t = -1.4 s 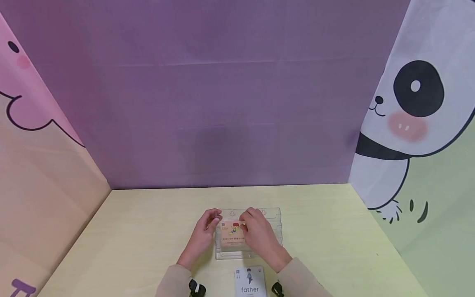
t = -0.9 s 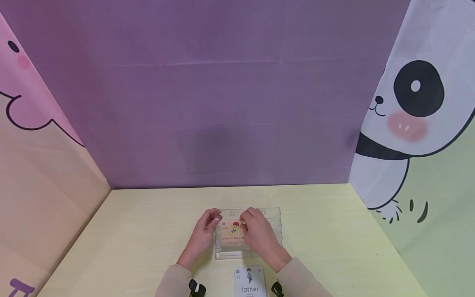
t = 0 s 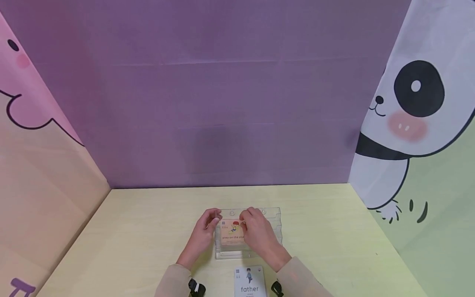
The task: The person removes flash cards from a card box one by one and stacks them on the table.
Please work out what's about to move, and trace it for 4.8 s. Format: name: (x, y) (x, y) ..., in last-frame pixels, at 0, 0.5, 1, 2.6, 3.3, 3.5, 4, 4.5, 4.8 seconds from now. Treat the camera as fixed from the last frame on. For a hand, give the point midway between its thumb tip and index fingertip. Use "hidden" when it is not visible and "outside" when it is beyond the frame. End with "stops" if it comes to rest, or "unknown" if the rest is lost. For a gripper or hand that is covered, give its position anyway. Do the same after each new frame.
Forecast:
right hand: (235, 221) (235, 218) (236, 215) (240, 212) (243, 213) (243, 215) (243, 218) (243, 222) (244, 224)

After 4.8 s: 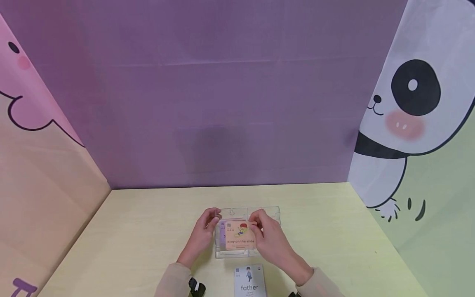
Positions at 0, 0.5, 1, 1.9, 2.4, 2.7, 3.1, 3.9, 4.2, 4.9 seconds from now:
peach "play on the slide" flash card: (240, 235) (241, 238) (242, 242) (246, 248) (246, 251) (246, 253) (247, 254) (249, 260) (249, 263) (248, 268)
right hand: (243, 223) (245, 225) (245, 228) (248, 234) (248, 236) (248, 237) (249, 239) (250, 244) (250, 245) (249, 250)

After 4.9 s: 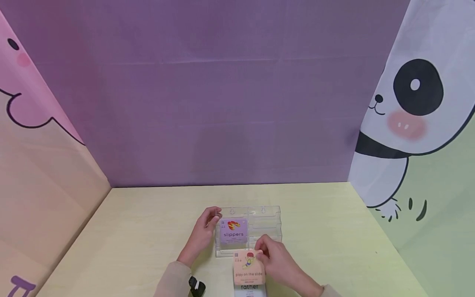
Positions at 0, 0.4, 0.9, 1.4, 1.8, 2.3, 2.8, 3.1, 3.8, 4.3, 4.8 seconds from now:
peach "play on the slide" flash card: (249, 267) (249, 271) (249, 276) (249, 279) stops
right hand: (249, 249) (249, 253) (249, 256) (248, 259) (248, 260) (250, 261) (248, 263) (249, 264) (249, 265) (247, 260) (245, 253)

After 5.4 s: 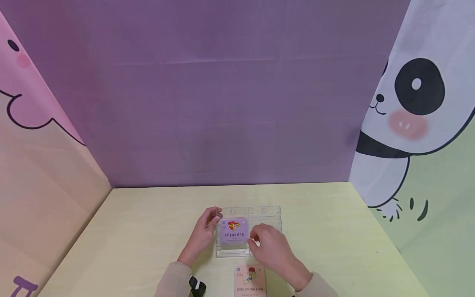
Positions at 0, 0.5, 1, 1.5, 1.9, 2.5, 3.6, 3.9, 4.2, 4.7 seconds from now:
right hand: (243, 239) (242, 230) (239, 224) (240, 223) (238, 221) (236, 220) (233, 220) stops

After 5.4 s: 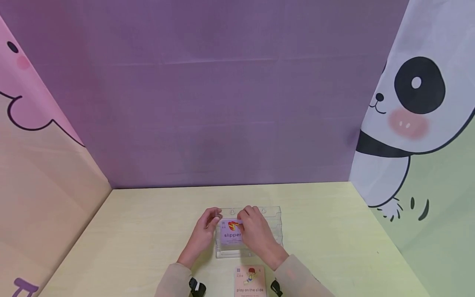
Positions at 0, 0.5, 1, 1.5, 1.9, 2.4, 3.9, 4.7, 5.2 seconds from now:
purple "slippers" flash card: (234, 232) (234, 232) (234, 230) (234, 225) (235, 224) (235, 224) (238, 229) (243, 233) (247, 238)
right hand: (232, 221) (232, 221) (232, 219) (233, 215) (234, 213) (235, 213) (238, 218) (243, 223) (247, 226)

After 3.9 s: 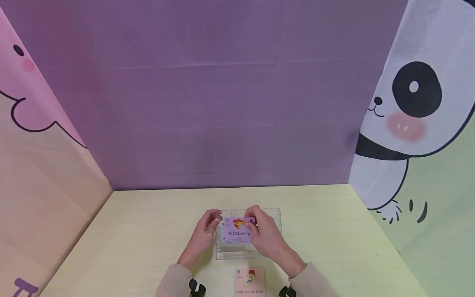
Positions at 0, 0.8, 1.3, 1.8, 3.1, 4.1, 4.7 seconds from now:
purple "slippers" flash card: (238, 230) (243, 234) (247, 238) (249, 244) (248, 253) (250, 265) (250, 271)
right hand: (238, 219) (243, 224) (247, 227) (249, 232) (248, 240) (249, 250) (248, 254)

